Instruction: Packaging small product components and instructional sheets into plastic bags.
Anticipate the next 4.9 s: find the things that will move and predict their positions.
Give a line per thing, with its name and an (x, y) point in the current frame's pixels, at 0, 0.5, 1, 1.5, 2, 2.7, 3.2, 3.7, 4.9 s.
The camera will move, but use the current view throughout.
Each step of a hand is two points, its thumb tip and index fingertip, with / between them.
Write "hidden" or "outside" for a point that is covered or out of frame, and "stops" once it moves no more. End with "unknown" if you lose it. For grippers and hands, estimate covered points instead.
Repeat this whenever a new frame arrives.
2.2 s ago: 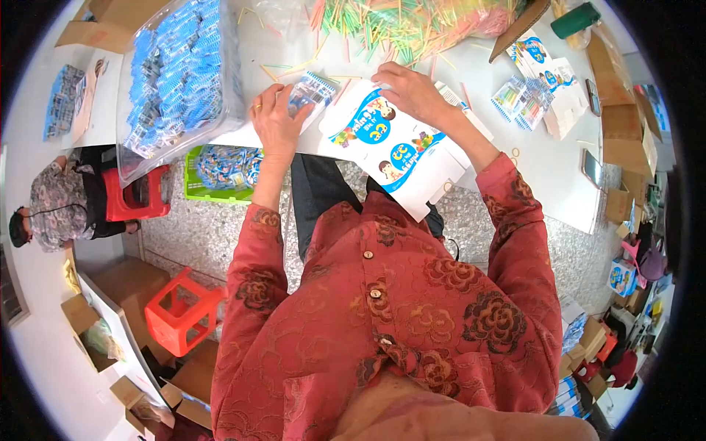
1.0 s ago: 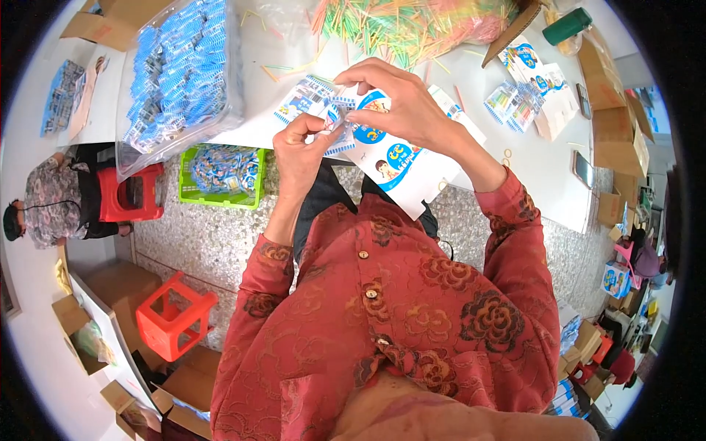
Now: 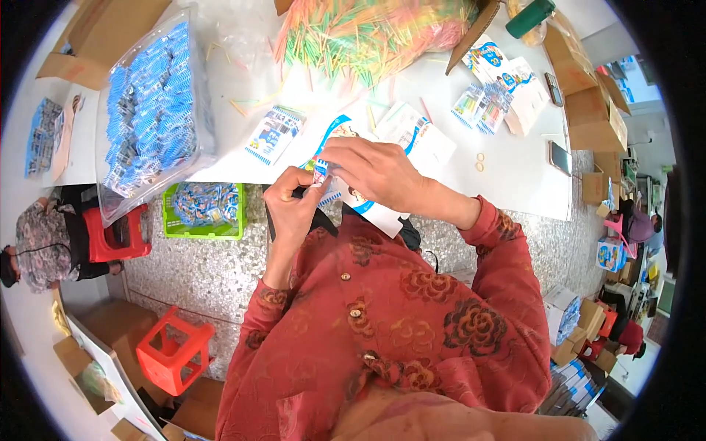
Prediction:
small clear pouch with blue striped edges: (327, 180) (331, 180) (332, 188) (348, 194) (343, 182) (301, 176) (302, 178) (303, 179) (309, 170)
bunch of thin colored candy straws: hidden hidden hidden hidden hidden hidden hidden (337, 86) (357, 91)
left hand: (322, 181)/(315, 185) (327, 186)/(319, 191) (326, 190)/(318, 193) (337, 198)/(331, 197) (334, 188)/(332, 180) (302, 181)/(302, 175) (303, 183)/(302, 177) (305, 184)/(305, 175) (312, 177)/(308, 163)
right hand: (339, 174)/(327, 157) (351, 174)/(341, 155) (353, 178)/(341, 168) (364, 197)/(360, 187) (353, 185)/(352, 177) (343, 64)/(330, 61) (335, 71)/(335, 71) (345, 80)/(337, 79) (348, 99)/(352, 91)

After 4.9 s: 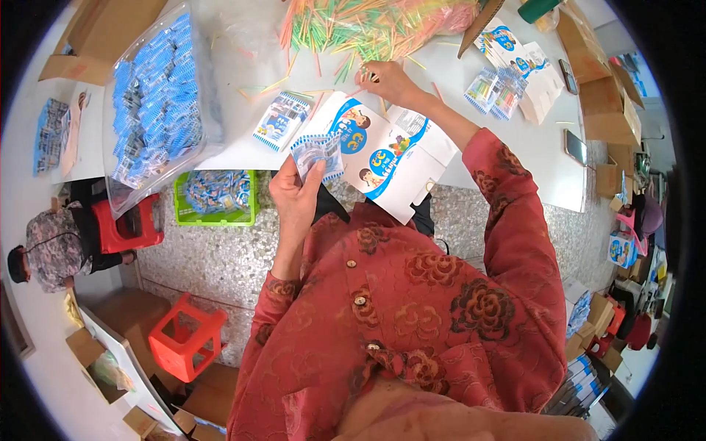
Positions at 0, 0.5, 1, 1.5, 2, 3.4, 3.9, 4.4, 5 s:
small clear pouch with blue striped edges: (318, 157) (342, 147) (351, 146) (351, 150) (347, 155) (355, 160) (355, 152) (362, 145) (361, 149)
bunch of thin colored candy straws: (367, 75) (392, 80) (381, 102) (382, 100) (383, 103) (383, 115) (381, 119) (393, 100) (388, 101)
left hand: (321, 164)/(317, 149) (341, 157)/(336, 156) (347, 157)/(338, 155) (351, 165)/(344, 161) (344, 159)/(333, 159) (353, 168)/(348, 160) (357, 158)/(353, 154) (359, 157)/(352, 155) (356, 157)/(356, 145)
right hand: (358, 84)/(362, 76) (370, 100)/(367, 92) (362, 127)/(359, 119) (362, 124)/(362, 119) (363, 128)/(360, 122) (363, 135)/(360, 128) (367, 141)/(365, 133) (373, 123)/(369, 117) (369, 117)/(367, 110)

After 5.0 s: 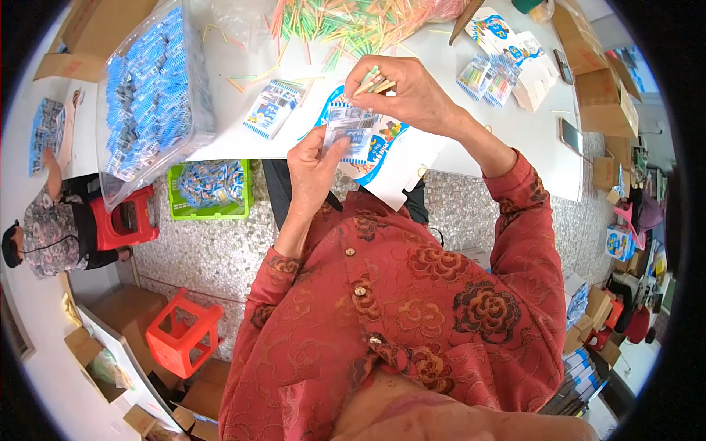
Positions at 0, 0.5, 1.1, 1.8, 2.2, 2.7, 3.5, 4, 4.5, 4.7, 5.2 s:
small clear pouch with blue striped edges: (349, 132) (355, 138) (343, 139) (350, 149) (351, 148) (344, 138) (329, 127) (317, 132) (314, 135) (319, 135) (331, 135)
bunch of thin colored candy straws: (374, 83) (376, 82) (379, 93) (364, 103) (359, 107) (348, 109) (332, 132) (318, 135) (313, 139) (319, 137) hidden
single green candy straw: hidden hidden hidden hidden hidden hidden hidden (359, 54) (317, 59) (324, 63) (361, 85)
left hand: (344, 141)/(345, 129) (342, 143)/(341, 139) (331, 138)/(329, 136) (342, 141)/(339, 140) (344, 144)/(341, 139) (341, 141)/(339, 134) (331, 138)/(331, 129) (321, 144)/(317, 131) (315, 147)/(310, 149) (319, 147)/(314, 146) (331, 143)/(324, 136)
right hand: (355, 99)/(353, 92) (354, 107)/(351, 97) (359, 123)/(357, 114) (352, 122)/(348, 114) (350, 123)/(343, 111) (364, 79)/(342, 82) (352, 105)/(344, 102) (361, 57)/(352, 50) (329, 64)/(324, 61) (337, 61)/(328, 58) (355, 99)/(348, 89)

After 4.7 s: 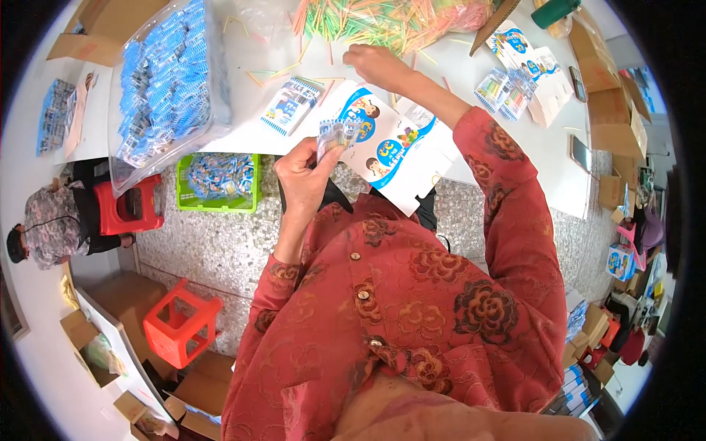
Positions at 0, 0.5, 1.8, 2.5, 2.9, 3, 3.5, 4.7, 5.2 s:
small clear pouch with blue striped edges: (336, 136) (349, 136) (362, 138) (281, 215) (247, 276) (241, 284) (228, 285) (234, 287) (226, 292)
single green candy straw: (344, 64) (386, 90) hidden hidden hidden hidden hidden hidden hidden
left hand: (336, 148)/(331, 147) (348, 145)/(342, 138) (352, 149)/(348, 143) (292, 218)/(284, 217) (262, 269)/(256, 269) (257, 276)/(252, 276) (250, 278)/(245, 276) stops
right hand: (357, 63)/(348, 60) (379, 104)/(373, 93) (364, 112)/(365, 106) (277, 196)/(272, 198) (232, 268)/(226, 274) (225, 281)/(216, 289) (203, 281)/(188, 298) (207, 292)/(196, 297) (226, 299)/(203, 304)

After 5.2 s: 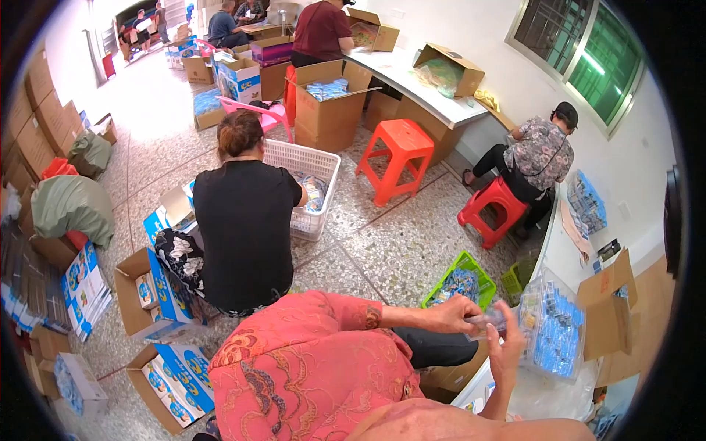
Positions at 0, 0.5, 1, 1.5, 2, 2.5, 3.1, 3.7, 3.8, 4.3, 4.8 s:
small clear pouch with blue striped edges: (489, 321) (486, 346) (479, 398) (459, 432) outside outside outside outside outside outside outside
left hand: (473, 332)/(469, 327) (476, 341)/(473, 338) (473, 394)/(477, 393) (452, 430)/(459, 430) (466, 409)/(468, 410) outside outside outside outside outside outside
right hand: (494, 324)/(501, 307) (487, 348)/(490, 346) (475, 406)/(477, 402) (451, 439)/(453, 438) outside outside outside outside outside outside outside

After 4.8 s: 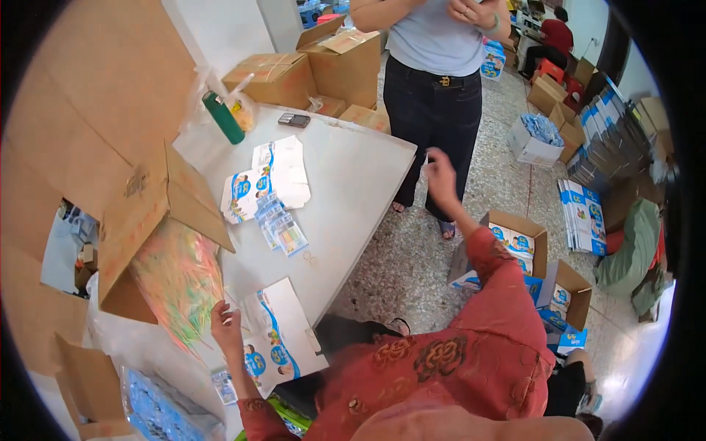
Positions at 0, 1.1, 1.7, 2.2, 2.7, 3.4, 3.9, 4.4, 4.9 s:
left hand: (236, 312)/(223, 301) (249, 365)/(226, 356) (244, 364)/(222, 357) (244, 370)/(221, 362) (244, 367)/(224, 361) (244, 363)/(226, 357) (241, 362)/(224, 357) stops
right hand: (430, 167)/(433, 153) (545, 67)/(566, 74) (559, 71)/(584, 79) (546, 120)/(560, 122) (420, 243)/(417, 245) (619, 137)/(606, 151) (582, 84)/(559, 68) (584, 68)/outside (295, 167)/(270, 147)

